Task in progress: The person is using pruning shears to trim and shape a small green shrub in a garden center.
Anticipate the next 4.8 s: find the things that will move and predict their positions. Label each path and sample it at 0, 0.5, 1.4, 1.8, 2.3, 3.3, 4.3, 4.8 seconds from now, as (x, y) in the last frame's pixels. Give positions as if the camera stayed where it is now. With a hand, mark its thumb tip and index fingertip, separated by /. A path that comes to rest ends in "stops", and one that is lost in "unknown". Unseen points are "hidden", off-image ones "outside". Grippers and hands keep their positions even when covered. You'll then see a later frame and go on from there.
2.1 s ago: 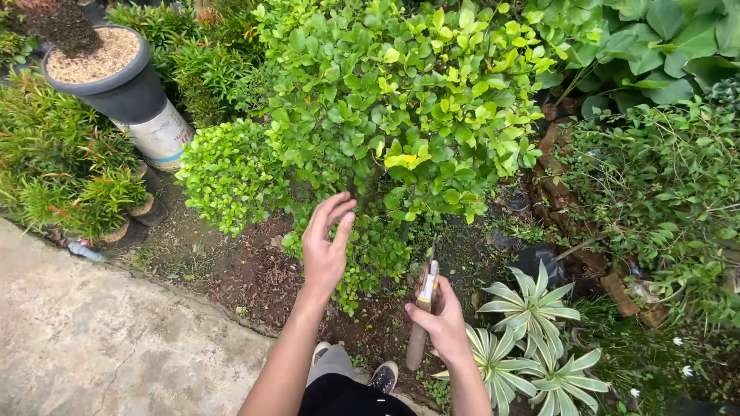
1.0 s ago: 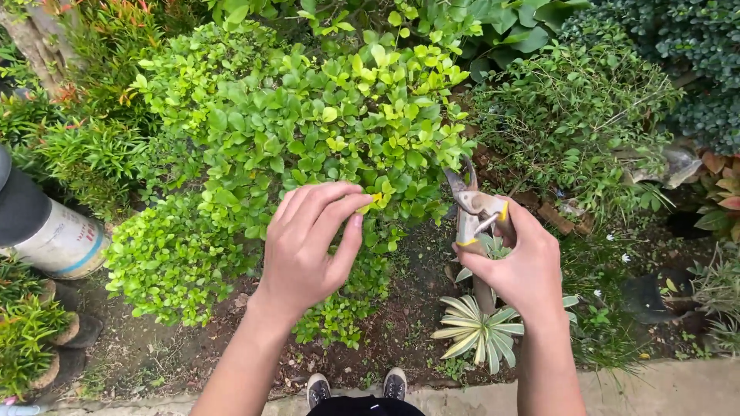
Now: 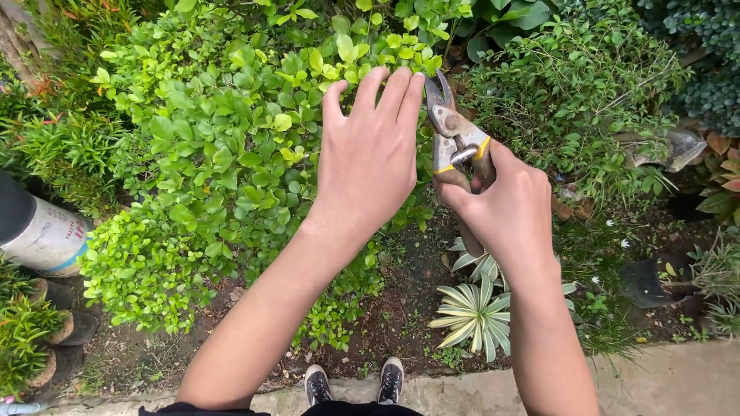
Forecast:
pruning shears with yellow trim: (460, 157) (452, 148) (440, 163) (440, 159) (449, 165) (429, 159) (439, 186) (420, 170)
left hand: (407, 133)/(415, 73) (395, 120)/(417, 59) (369, 110)/(396, 68) (373, 115)/(397, 68) (368, 115)/(394, 68) (367, 119)/(398, 67) (368, 109)/(395, 64) (353, 109)/(401, 58)
right hand: (449, 189)/(480, 188) (441, 178)/(477, 182) (419, 190)/(456, 190) (420, 183)/(458, 191) (423, 187)/(462, 199) (414, 180)/(448, 187) (412, 208)/(441, 193) (396, 196)/(433, 198)

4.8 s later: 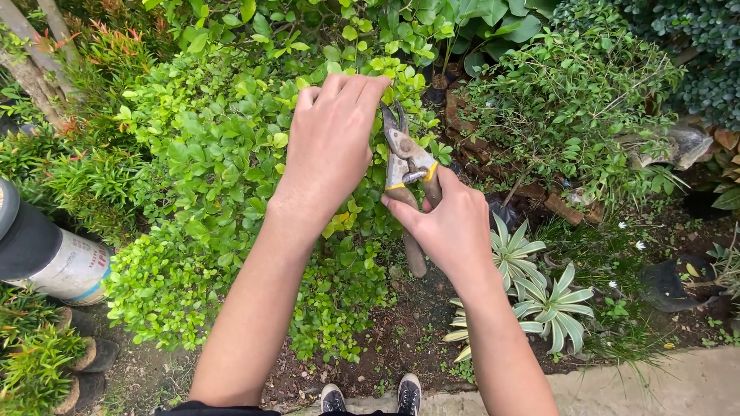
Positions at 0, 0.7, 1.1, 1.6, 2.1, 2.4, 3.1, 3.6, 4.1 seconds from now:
pruning shears with yellow trim: (410, 177) (409, 172) (412, 172) (410, 176) (409, 183) (409, 178) (408, 176) (412, 178) (406, 191)
left hand: (345, 125)/(385, 78) (342, 126)/(380, 76) (341, 129)/(382, 75) (342, 128)/(375, 74) (342, 128)/(382, 75) (343, 130)/(381, 76) (343, 129)/(384, 76) (344, 142)/(384, 87) (344, 131)/(384, 77)
right hand: (390, 202)/(425, 202) (389, 194)/(429, 202) (393, 195)/(433, 202) (389, 196)/(410, 200) (388, 205)/(418, 200) (387, 199)/(428, 205) (388, 197)/(430, 208) (403, 189)/(399, 196) (384, 210)/(423, 211)

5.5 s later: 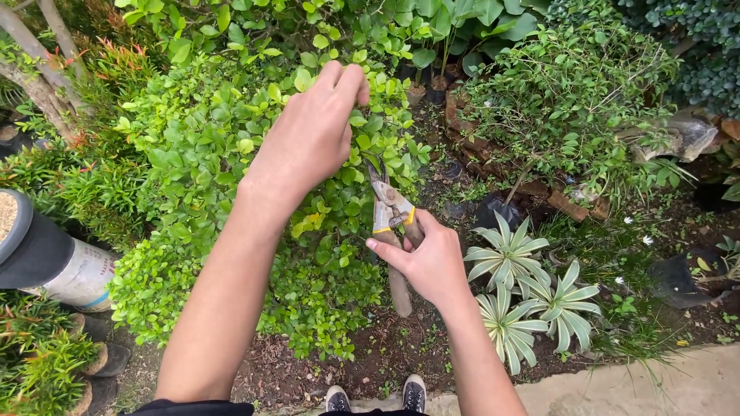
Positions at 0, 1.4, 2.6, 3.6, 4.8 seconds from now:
pruning shears with yellow trim: (392, 223) (495, 248) (429, 296) (424, 251) (412, 275)
left hand: (325, 120)/(357, 106) (376, 278)/(387, 268) (325, 281)/(326, 269) (366, 255)/(357, 237) (340, 315)/(341, 290)
right hand: (371, 244)/(403, 243) (491, 251)/(474, 233) (423, 324)/(415, 283) (416, 273)/(406, 237) (403, 296)/(392, 264)

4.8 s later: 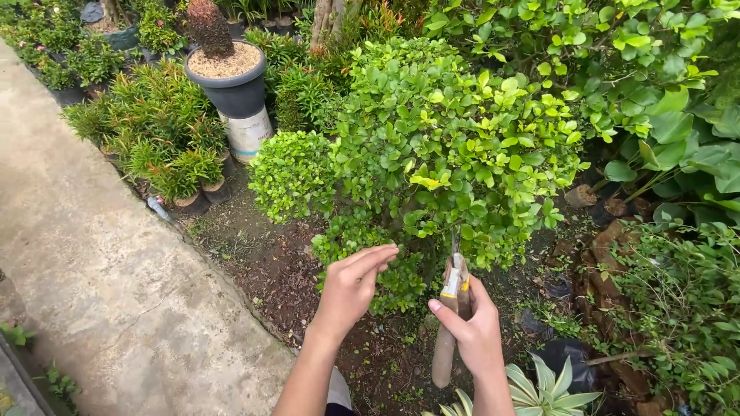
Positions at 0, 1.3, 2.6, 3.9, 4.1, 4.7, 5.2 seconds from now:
pruning shears with yellow trim: (453, 295) (334, 265) (266, 188) (277, 164) (292, 167) (270, 131) (239, 144)
left hand: (379, 268)/(396, 251) (273, 227)/(286, 219) (219, 138)/(232, 136) (250, 74)/(256, 76) (274, 70)/(281, 73) (309, 73)/(314, 80) (276, 130)/(279, 137)
right hand: (433, 301)/(445, 275) (314, 264)/(338, 257) (246, 175)/(280, 190) (273, 153)/(280, 168) (288, 158)/(295, 171) (273, 122)/(280, 140) (246, 136)/(240, 145)

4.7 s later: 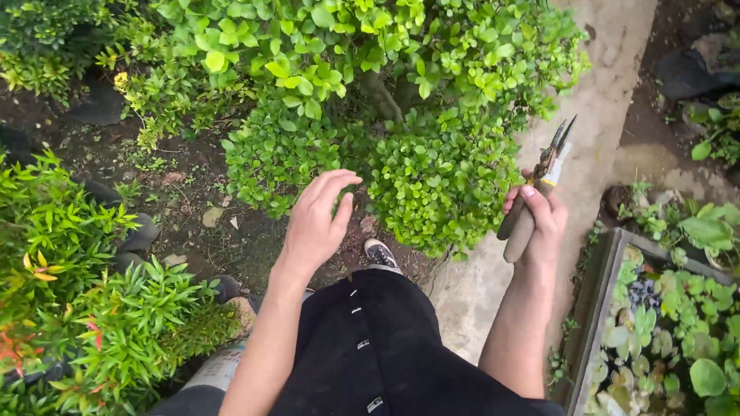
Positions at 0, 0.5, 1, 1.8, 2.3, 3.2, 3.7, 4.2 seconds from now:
pruning shears with yellow trim: (539, 185) (477, 273) (479, 272) (467, 237) (463, 232) (453, 237) (385, 202) (329, 200)
left hand: (346, 194)/(361, 178) (463, 214)/(473, 203) (460, 191)/(462, 191) (448, 190)/(451, 191) (446, 183)/(450, 182) (373, 127)/(382, 126) (304, 153)/(316, 159) (271, 100)/(277, 81)
right hand: (525, 186)/(521, 176) (461, 270)/(468, 276) (463, 274)/(471, 278) (474, 239)/(459, 243) (462, 234)/(457, 244) (441, 243)/(436, 221) (364, 201)/(384, 181) (302, 198)/(335, 180)

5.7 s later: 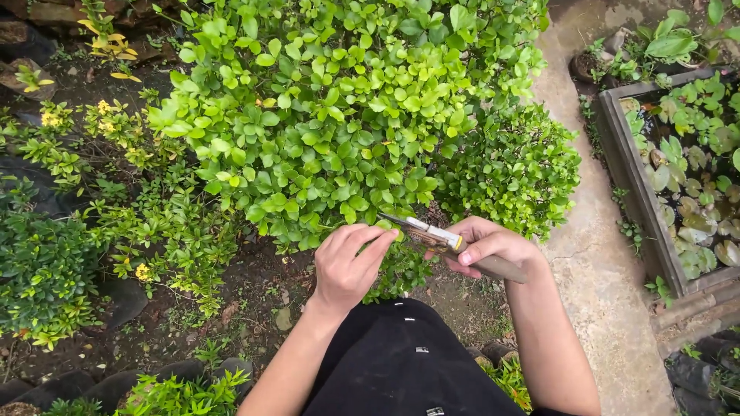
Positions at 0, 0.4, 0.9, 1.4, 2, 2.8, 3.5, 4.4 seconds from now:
pruning shears with yellow trim: (451, 244) (494, 265) (444, 308) (406, 301) (391, 307) (288, 258) (300, 310) (243, 236)
left hand: (389, 238)/(395, 235) (393, 282)/(397, 275) (336, 282)/(340, 281) (300, 286)/(304, 278) (248, 273)/(234, 261) (224, 204)/(204, 150) (77, 242)/(61, 208) (60, 94)/(81, 58)
right hand: (461, 261)/(431, 261) (529, 285)/(451, 262) (432, 326)/(418, 271) (382, 324)/(423, 267) (362, 319)/(412, 272) (252, 262)/(317, 232) (269, 313)/(312, 279) (213, 232)/(269, 211)

